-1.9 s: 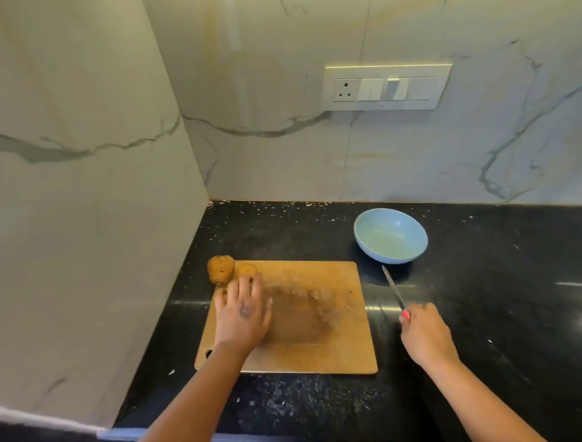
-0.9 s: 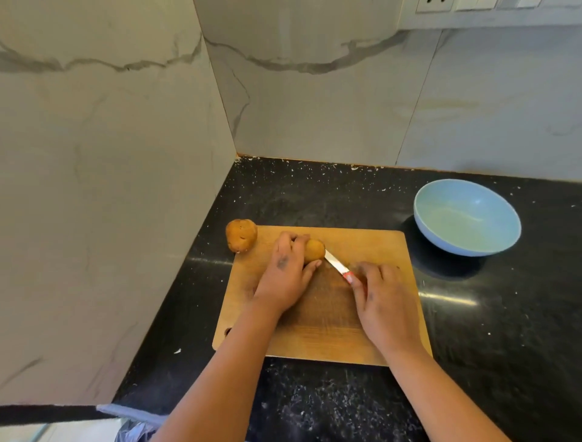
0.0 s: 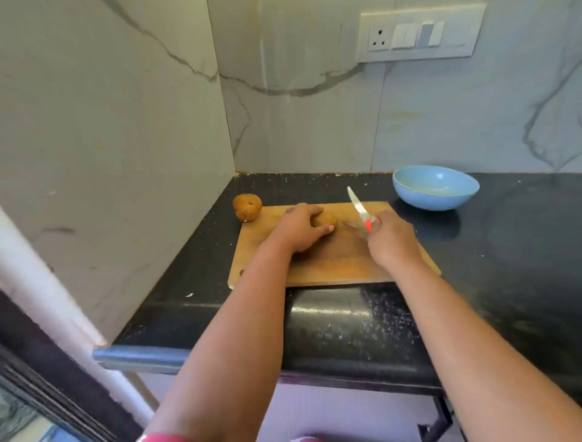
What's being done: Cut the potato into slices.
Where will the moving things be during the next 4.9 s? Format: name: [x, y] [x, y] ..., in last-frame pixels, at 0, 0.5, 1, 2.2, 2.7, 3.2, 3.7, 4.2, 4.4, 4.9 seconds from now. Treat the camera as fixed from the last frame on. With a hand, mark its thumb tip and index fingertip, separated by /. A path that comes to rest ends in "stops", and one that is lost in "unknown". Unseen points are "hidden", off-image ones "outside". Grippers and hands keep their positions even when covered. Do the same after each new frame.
red-handled knife: [368, 224] [355, 224] [350, 230] [347, 225] [369, 233] [348, 228] [349, 228] [346, 225] [345, 223] [345, 229]
right hand: [375, 225]/[374, 226] [355, 226]/[351, 211] [355, 233]/[350, 214] [345, 225]/[342, 218] [367, 229]/[359, 229] [347, 226]/[342, 214] [346, 225]/[344, 210] [343, 225]/[341, 211] [342, 221]/[339, 208] [344, 240]/[342, 225]

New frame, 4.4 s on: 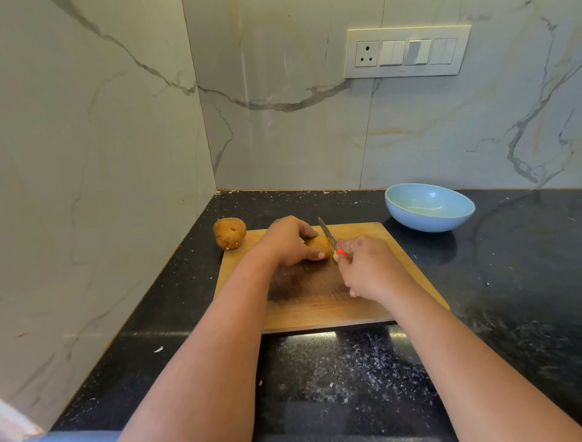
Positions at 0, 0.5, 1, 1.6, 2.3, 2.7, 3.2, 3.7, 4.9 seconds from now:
red-handled knife: [340, 252] [340, 258] [348, 271] [377, 266] [353, 259] [350, 258] [346, 260] [364, 270] [347, 248]
right hand: [337, 250]/[333, 234] [340, 271]/[337, 253] [355, 275]/[347, 279] [373, 265]/[365, 257] [351, 256]/[344, 247] [348, 257]/[339, 253] [344, 277]/[343, 258] [365, 271]/[357, 274] [347, 251]/[339, 240]

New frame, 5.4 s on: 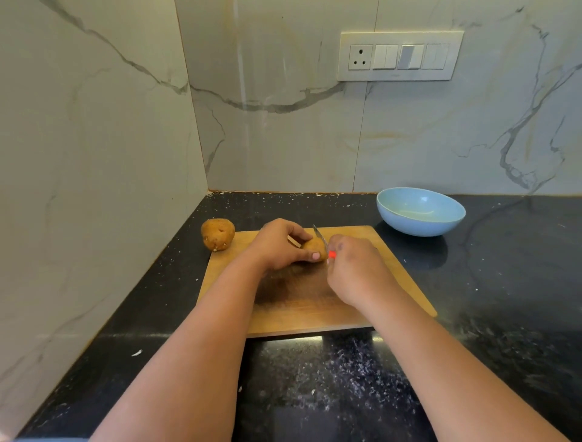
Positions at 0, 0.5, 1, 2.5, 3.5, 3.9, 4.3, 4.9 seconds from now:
red-handled knife: [332, 254] [339, 271] [377, 248] [332, 254] [329, 261] [356, 268] [344, 266] [370, 242]
right hand: [332, 260]/[327, 252] [340, 274]/[332, 266] [376, 243]/[371, 245] [333, 253]/[327, 243] [329, 265]/[322, 251] [356, 274]/[351, 264] [341, 272]/[335, 263] [366, 243]/[362, 240]

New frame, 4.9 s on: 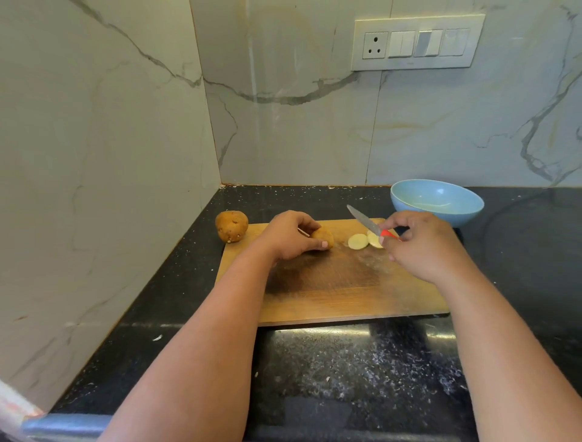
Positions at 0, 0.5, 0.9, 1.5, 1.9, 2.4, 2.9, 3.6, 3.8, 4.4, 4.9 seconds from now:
red-handled knife: [385, 233] [350, 246] [344, 257] [369, 238] [353, 247] [346, 247] [339, 241] [338, 251] [340, 257] [368, 257] [361, 241]
right hand: [381, 234]/[377, 231] [353, 251]/[342, 241] [348, 264]/[339, 248] [366, 240]/[360, 234] [352, 245]/[344, 237] [346, 246]/[337, 235] [341, 249]/[333, 236] [336, 257]/[331, 245] [340, 262]/[334, 249] [361, 260]/[358, 254] [358, 243]/[352, 235]

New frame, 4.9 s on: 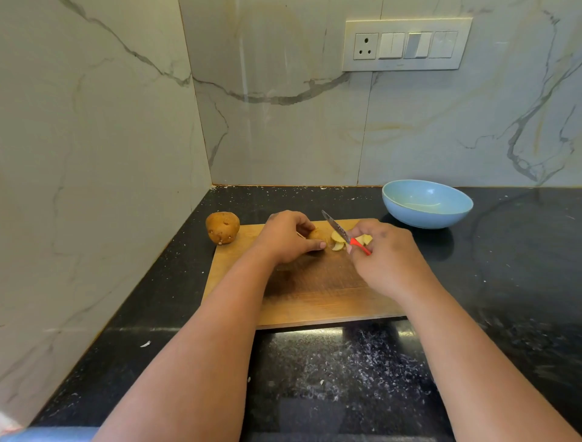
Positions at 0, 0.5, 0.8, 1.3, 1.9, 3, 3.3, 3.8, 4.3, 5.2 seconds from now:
red-handled knife: [354, 242] [337, 246] [337, 244] [339, 259] [374, 247] [329, 252] [350, 245] [327, 247] [358, 260] [331, 250]
left hand: [325, 242]/[314, 226] [324, 244]/[315, 228] [323, 247]/[314, 230] [322, 243]/[311, 228] [319, 237]/[310, 227] [317, 231]/[312, 230] [313, 231]/[309, 231] [314, 233]/[312, 235] [313, 233]/[309, 234] [309, 234]/[307, 233]
right hand: [350, 243]/[344, 236] [337, 245]/[329, 237] [339, 249]/[328, 237] [338, 262]/[330, 248] [372, 252]/[367, 245] [329, 254]/[321, 245] [350, 245]/[343, 239] [331, 250]/[322, 245] [355, 260]/[348, 257] [332, 246]/[327, 239]

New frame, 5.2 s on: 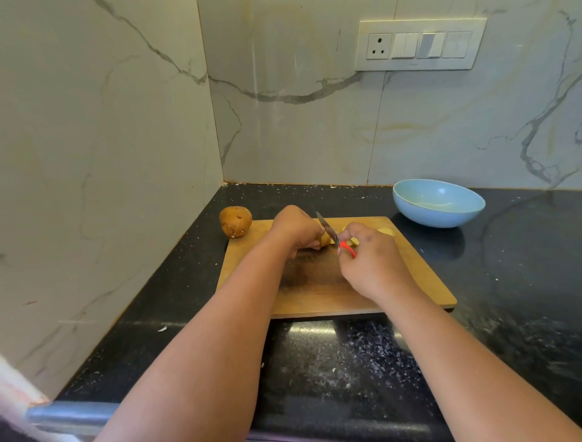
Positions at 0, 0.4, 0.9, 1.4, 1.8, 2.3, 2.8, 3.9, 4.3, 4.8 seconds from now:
red-handled knife: [343, 244] [342, 247] [340, 243] [336, 248] [360, 257] [364, 233] [346, 246] [334, 247] [348, 253] [388, 264]
left hand: [320, 229]/[318, 229] [320, 230]/[319, 228] [324, 230]/[324, 232] [322, 231]/[323, 231] [322, 232]/[320, 230] [317, 235]/[320, 234] [316, 237]/[318, 232] [319, 237]/[319, 236] [316, 240]/[318, 234] [313, 241]/[318, 235]
right hand: [343, 241]/[338, 233] [343, 244]/[337, 237] [343, 245]/[332, 237] [342, 253]/[332, 244] [360, 262]/[353, 258] [359, 233]/[355, 230] [344, 244]/[339, 238] [337, 252]/[328, 243] [349, 257]/[341, 248] [384, 268]/[376, 263]

